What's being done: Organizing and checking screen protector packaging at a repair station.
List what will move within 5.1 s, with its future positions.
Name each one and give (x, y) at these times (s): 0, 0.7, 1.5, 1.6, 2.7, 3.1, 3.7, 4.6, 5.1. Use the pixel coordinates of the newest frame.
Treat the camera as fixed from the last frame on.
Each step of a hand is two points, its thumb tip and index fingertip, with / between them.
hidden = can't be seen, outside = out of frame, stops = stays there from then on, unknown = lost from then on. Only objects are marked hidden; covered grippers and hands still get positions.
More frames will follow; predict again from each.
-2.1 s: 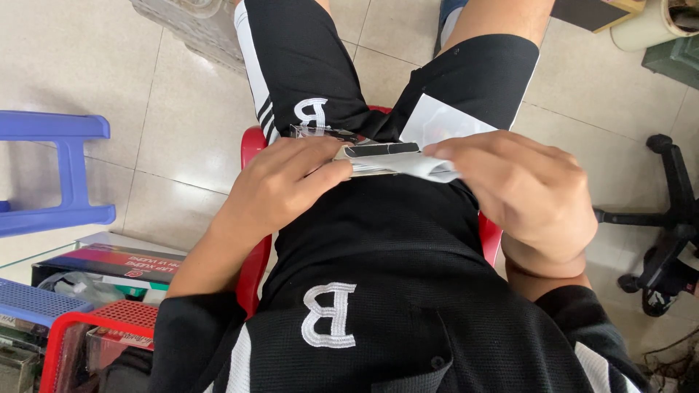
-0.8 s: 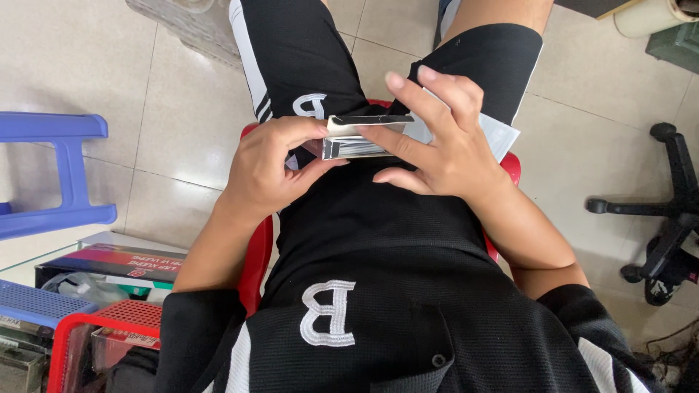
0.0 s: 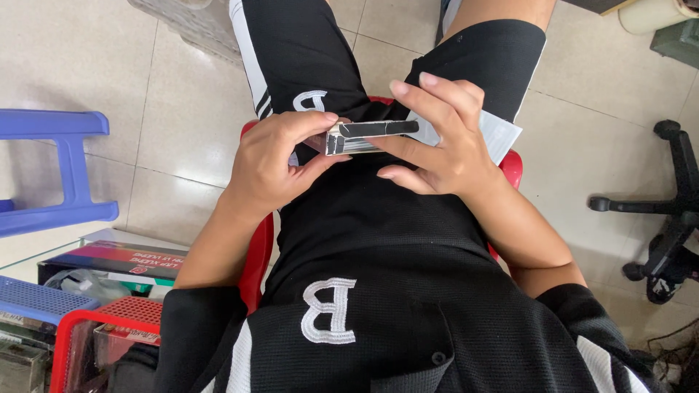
black screen protector box: (358, 139) (340, 109) (274, 232) stops
white paper sleeve: (483, 131) (452, 126) (465, 162) (462, 177) (442, 181) (428, 169) (428, 164) (392, 89) (472, 89)
gorilla-print glass screen protector: hidden hidden hidden hidden hidden hidden hidden (625, 133) (471, 137)
left hand: (347, 154)/(326, 118) (323, 106)/(322, 58) (398, 184)/(424, 100) (421, 216)/(480, 128) (411, 222)/(463, 167) (391, 218)/(435, 145) (386, 212)/(432, 134) (374, 147)/(402, 93) (438, 134)/(490, 134)
right hand: (374, 174)/(373, 134) (455, 143)/(469, 101) (522, 144)/(564, 124) (518, 168)/(575, 145) (507, 184)/(502, 163) (497, 192)/(502, 165) (493, 194)/(505, 168) outside (586, 30)/(572, 36)

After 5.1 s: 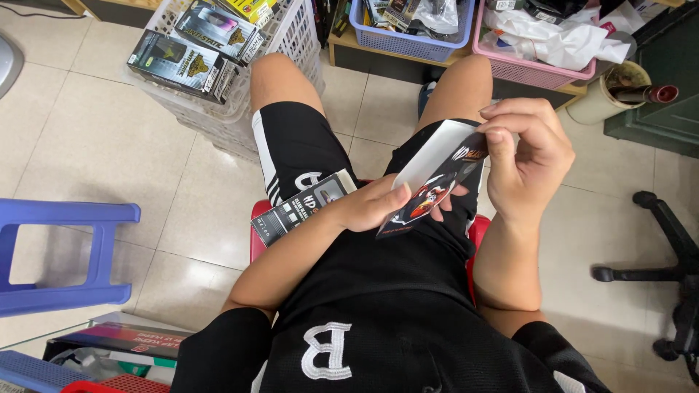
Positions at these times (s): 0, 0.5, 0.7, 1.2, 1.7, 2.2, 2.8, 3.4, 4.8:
white paper sleeve: (428, 158) (335, 97) (323, 100) (334, 107) (398, 124) (420, 163) (414, 160) (408, 163) (394, 155)
gorilla-print glass screen protector: (435, 191) (369, 132) (363, 135) (376, 138) (417, 171) (428, 178) (562, 165) (518, 151) (429, 144)
left hand: (407, 188)/(454, 192) (323, 125)/(399, 123) (315, 124)/(388, 102) (333, 130)/(387, 126) (385, 157)/(436, 177) (409, 180)/(417, 163) (392, 161)/(395, 147) (403, 168)/(402, 153) (392, 152)/(389, 136)
right hand: (491, 120)/(486, 124) (392, 249)/(372, 185) (365, 278)/(333, 224) (393, 254)/(353, 184) (480, 137)/(435, 85) (456, 168)/(463, 150) (663, 173)/(659, 161) (553, 151)/(610, 139) (438, 165)/(445, 150)

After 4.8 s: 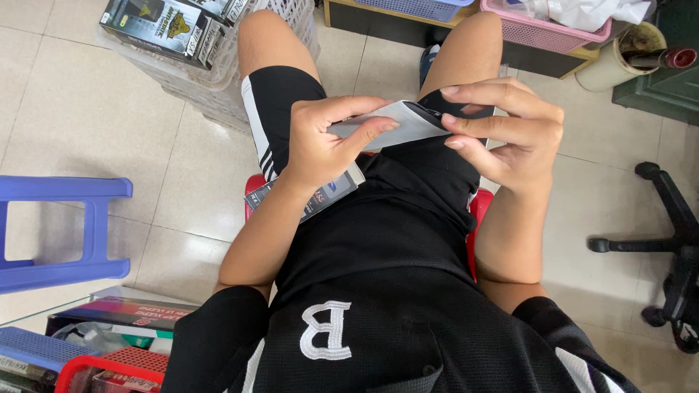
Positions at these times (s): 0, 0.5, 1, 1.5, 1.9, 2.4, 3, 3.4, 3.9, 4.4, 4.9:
black screen protector box: (322, 193) (322, 193) (315, 189) (327, 173) (332, 204) (325, 201) (333, 204) (346, 191) (337, 190) (315, 178) (301, 179)
white paper sleeve: (393, 126) (391, 124) (448, 150) (393, 205) (391, 195) (390, 195) (420, 178) (436, 167) (391, 194) (361, 203) (348, 202)
left hand: (391, 122)/(387, 104) (392, 124)/(389, 105) (345, 189)/(342, 134) (341, 196)/(327, 167) (337, 221)/(318, 197) (325, 218)/(316, 198) (337, 226)/(317, 222) (329, 210)/(339, 194) (315, 200)/(296, 208) (292, 179)/(284, 171) (278, 188)/(280, 190)
right hand: (440, 137)/(449, 120) (434, 136)/(448, 115) (467, 136)/(472, 138) (403, 211)/(407, 204) (378, 230)/(363, 222) (376, 215)/(359, 211) (379, 220)/(375, 217) (388, 214)/(393, 206) (392, 207)/(382, 208) (373, 204)/(367, 201) (361, 205)/(354, 202)

